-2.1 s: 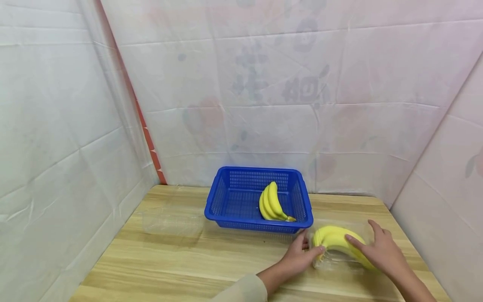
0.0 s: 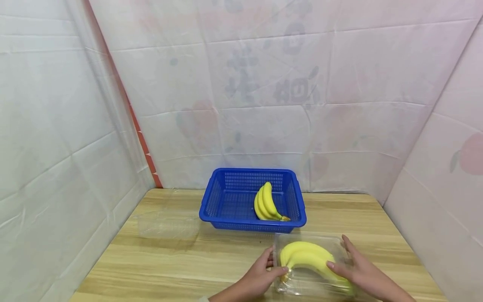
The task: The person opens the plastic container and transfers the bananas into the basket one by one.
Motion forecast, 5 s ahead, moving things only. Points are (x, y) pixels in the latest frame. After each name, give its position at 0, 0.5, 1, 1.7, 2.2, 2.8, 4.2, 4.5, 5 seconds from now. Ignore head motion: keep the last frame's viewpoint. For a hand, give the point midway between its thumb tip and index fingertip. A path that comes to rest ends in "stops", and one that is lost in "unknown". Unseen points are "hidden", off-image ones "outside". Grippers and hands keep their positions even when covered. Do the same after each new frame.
clear plastic clamshell container: (313, 264) (292, 265) (286, 264) stops
bunch of two yellow bananas: (311, 255) (289, 254) (283, 253) (288, 254) stops
left hand: (287, 259) (264, 255) (261, 252) (262, 253) (261, 248) (298, 269) (305, 271) stops
right hand: (344, 251) (327, 257) (328, 270) (326, 270) (326, 270) (324, 268) (320, 270) (320, 268) (319, 266)

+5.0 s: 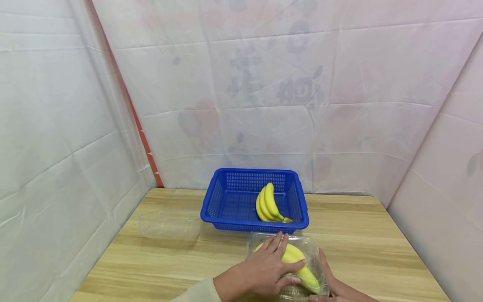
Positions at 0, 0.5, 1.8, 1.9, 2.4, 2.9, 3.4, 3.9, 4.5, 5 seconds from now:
left hand: (310, 274) (309, 276) (311, 270) (311, 269) (311, 266) (311, 264) (310, 259) (309, 255) (304, 274) (305, 265)

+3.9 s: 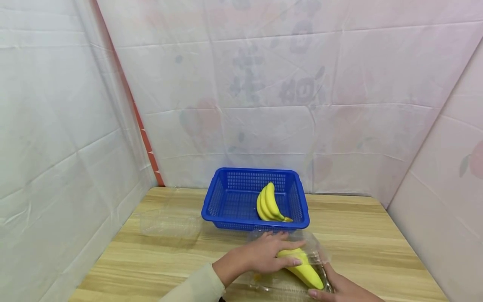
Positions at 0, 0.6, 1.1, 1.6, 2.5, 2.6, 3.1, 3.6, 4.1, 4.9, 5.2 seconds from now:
left hand: (310, 254) (304, 273) (305, 264) (296, 241) (288, 218) (287, 218) (284, 220) (282, 219) (280, 218) stops
right hand: (321, 273) (320, 264) (319, 265) (326, 271) (332, 279) stops

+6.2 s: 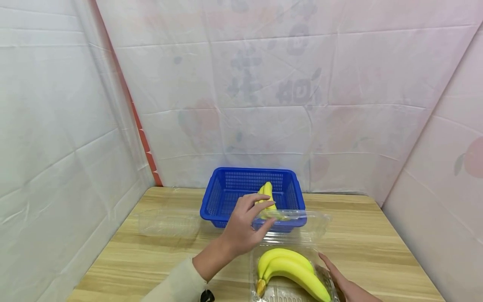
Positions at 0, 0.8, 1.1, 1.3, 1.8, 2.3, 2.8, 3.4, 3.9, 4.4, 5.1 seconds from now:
bunch of two yellow bananas: (289, 263) (291, 265) (291, 265) (290, 265) (290, 264) (290, 264) (291, 264) (291, 262) (291, 258) (291, 256) (287, 251)
left hand: (281, 215) (309, 276) (309, 275) (307, 274) (303, 274) (300, 272) (299, 272) (299, 270) (300, 265) (300, 263) (294, 255)

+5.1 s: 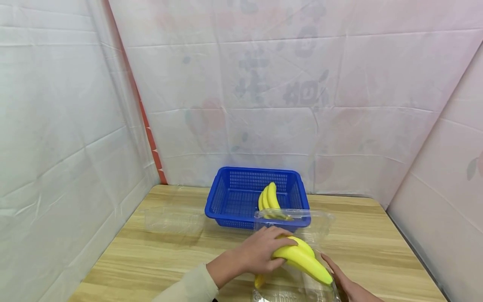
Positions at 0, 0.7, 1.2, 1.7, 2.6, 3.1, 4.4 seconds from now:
clear plastic clamshell container: (295, 262) (294, 262) (294, 262) (294, 261) (294, 261) (295, 262) (295, 272)
bunch of two yellow bananas: (291, 251) (279, 249) (264, 249) (239, 236) (224, 213) (229, 200) (237, 187)
left hand: (298, 255) (286, 255) (269, 255) (245, 241) (229, 217) (233, 202) (241, 184)

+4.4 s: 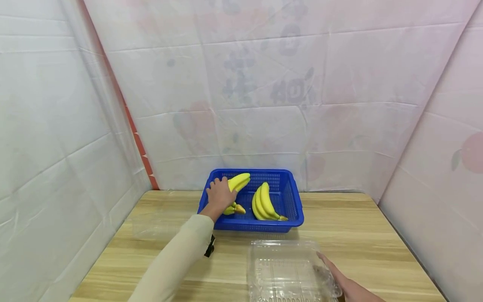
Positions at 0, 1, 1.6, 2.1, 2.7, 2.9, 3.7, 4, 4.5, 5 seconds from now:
clear plastic clamshell container: (291, 272) (292, 273) (291, 272) (291, 271) (291, 271) (291, 271) (292, 271) (298, 270) (310, 273) (328, 272)
left hand: (233, 186) (235, 195) (235, 195) (239, 195) (250, 206) (254, 218) (257, 262) (263, 264) (271, 272) (292, 273)
right hand: (328, 278) (328, 278) (329, 279) (328, 279) (328, 278) (328, 277) (327, 272) (331, 271) (343, 268) (362, 267)

